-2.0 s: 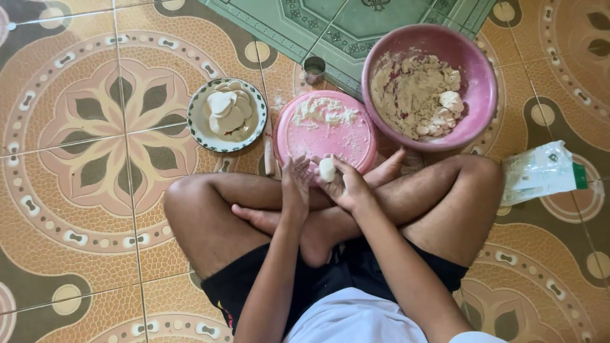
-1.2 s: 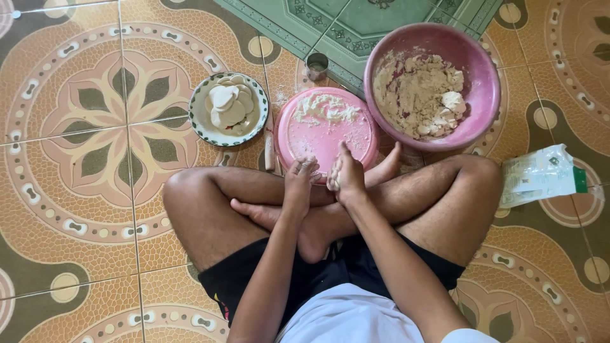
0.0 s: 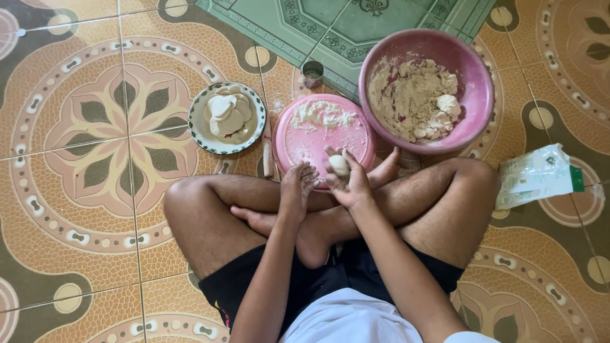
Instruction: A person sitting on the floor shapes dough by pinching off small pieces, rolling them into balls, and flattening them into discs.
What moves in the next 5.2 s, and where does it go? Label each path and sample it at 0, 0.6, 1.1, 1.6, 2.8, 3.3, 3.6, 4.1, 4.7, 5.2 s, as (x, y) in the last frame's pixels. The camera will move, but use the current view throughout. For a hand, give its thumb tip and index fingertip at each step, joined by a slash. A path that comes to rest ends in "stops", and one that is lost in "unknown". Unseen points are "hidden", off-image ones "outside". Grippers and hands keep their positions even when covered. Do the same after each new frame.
small white dough ball: (338, 165) (339, 168) (339, 170) (339, 173) (337, 171) (341, 177) (340, 161) (341, 166) (343, 172) (332, 155)
right hand: (345, 147)/(340, 150) (351, 146)/(334, 165) (353, 144)/(337, 153) (358, 141)/(338, 157) (350, 143)/(336, 152) (362, 142)/(341, 158) (351, 141)/(341, 150) (359, 140)/(347, 167) (358, 137)/(345, 159) (348, 140)/(336, 147)

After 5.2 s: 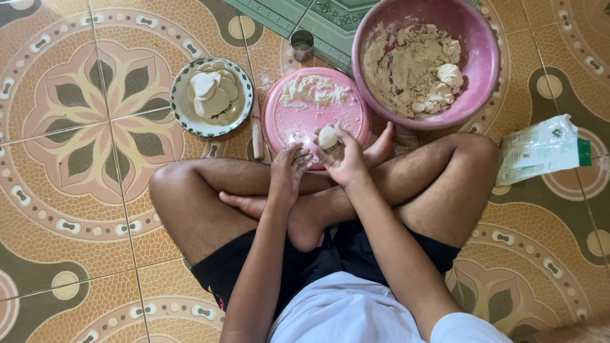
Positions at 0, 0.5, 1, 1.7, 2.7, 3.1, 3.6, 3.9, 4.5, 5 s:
small white dough ball: (328, 137) (335, 165) (325, 147) (338, 152) (326, 143) (332, 147) (334, 152) (335, 144) (327, 147) (320, 149)
right hand: (344, 121)/(332, 128) (343, 122)/(339, 149) (331, 130)/(327, 133) (357, 118)/(337, 138) (343, 123)/(331, 131) (333, 125)/(330, 127) (368, 119)/(335, 134) (344, 121)/(327, 130) (334, 123)/(332, 135) (322, 131)/(319, 124)

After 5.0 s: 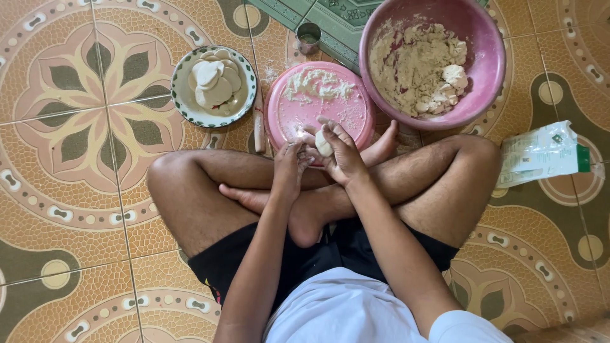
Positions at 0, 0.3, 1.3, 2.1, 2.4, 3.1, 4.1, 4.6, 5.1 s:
small white dough ball: (324, 143) (332, 146) (340, 147) (344, 151) (347, 152) (358, 156) (338, 135) (360, 139) (364, 122)
left hand: (298, 139)/(303, 137) (298, 138)/(305, 138) (297, 136)/(305, 138) (302, 149)/(306, 147) (314, 159)/(316, 157) (320, 161)/(330, 155) (298, 141)/(325, 141) (313, 135)/(338, 130) (315, 135)/(335, 131)
right hand: (327, 125)/(324, 117) (353, 114)/(325, 125) (352, 117)/(331, 127) (353, 127)/(339, 133) (359, 132)/(342, 159) (381, 128)/(355, 133) (350, 112)/(335, 122) (380, 107)/(358, 126) (379, 102)/(366, 109)

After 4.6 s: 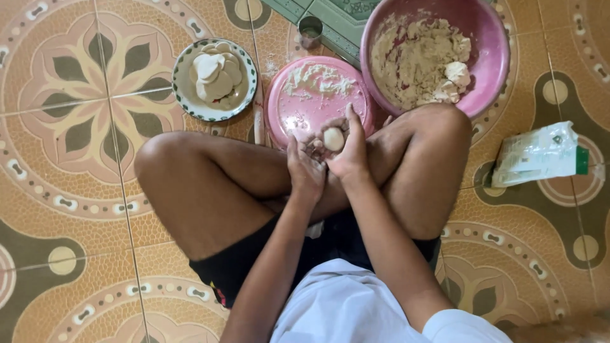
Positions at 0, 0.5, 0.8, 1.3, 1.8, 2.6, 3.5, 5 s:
small white dough ball: (334, 139) (338, 122) (343, 105) (336, 105) (345, 100) (349, 97) (358, 98) (334, 100)
left hand: (287, 133)/(314, 130) (290, 133)/(312, 131) (297, 107)/(308, 111) (273, 101)/(288, 104) (274, 101)/(287, 104) (286, 104)/(296, 108) (293, 108)/(300, 115) (293, 106)/(302, 112)
right hand: (354, 107)/(332, 126) (353, 102)/(341, 109) (360, 68)/(342, 82) (351, 74)/(342, 88) (361, 68)/(348, 85) (370, 58)/(348, 83) (375, 63)/(354, 81) (346, 70)/(328, 91)

